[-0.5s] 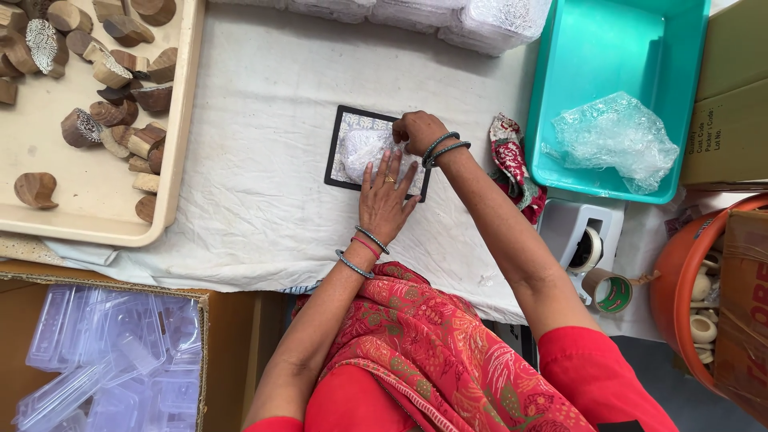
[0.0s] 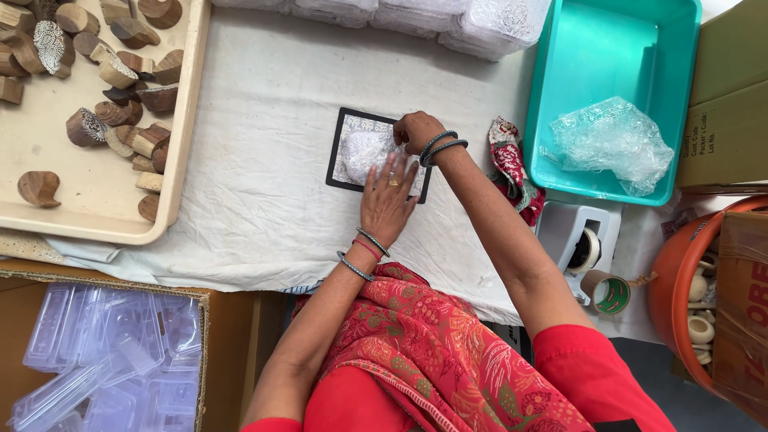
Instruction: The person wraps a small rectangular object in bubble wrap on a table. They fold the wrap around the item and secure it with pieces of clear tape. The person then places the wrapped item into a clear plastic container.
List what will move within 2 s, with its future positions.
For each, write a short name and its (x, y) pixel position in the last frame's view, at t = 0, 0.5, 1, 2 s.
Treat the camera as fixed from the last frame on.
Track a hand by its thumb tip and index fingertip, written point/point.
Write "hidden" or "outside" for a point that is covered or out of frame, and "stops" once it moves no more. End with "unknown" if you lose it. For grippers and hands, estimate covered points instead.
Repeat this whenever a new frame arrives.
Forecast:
left hand: (418, 196)/(412, 159) (413, 199)/(406, 164) (409, 198)/(405, 165) (400, 195)/(408, 161)
right hand: (408, 150)/(400, 143) (405, 151)/(400, 142) (507, 190)/(503, 187) (591, 286)/(589, 287)

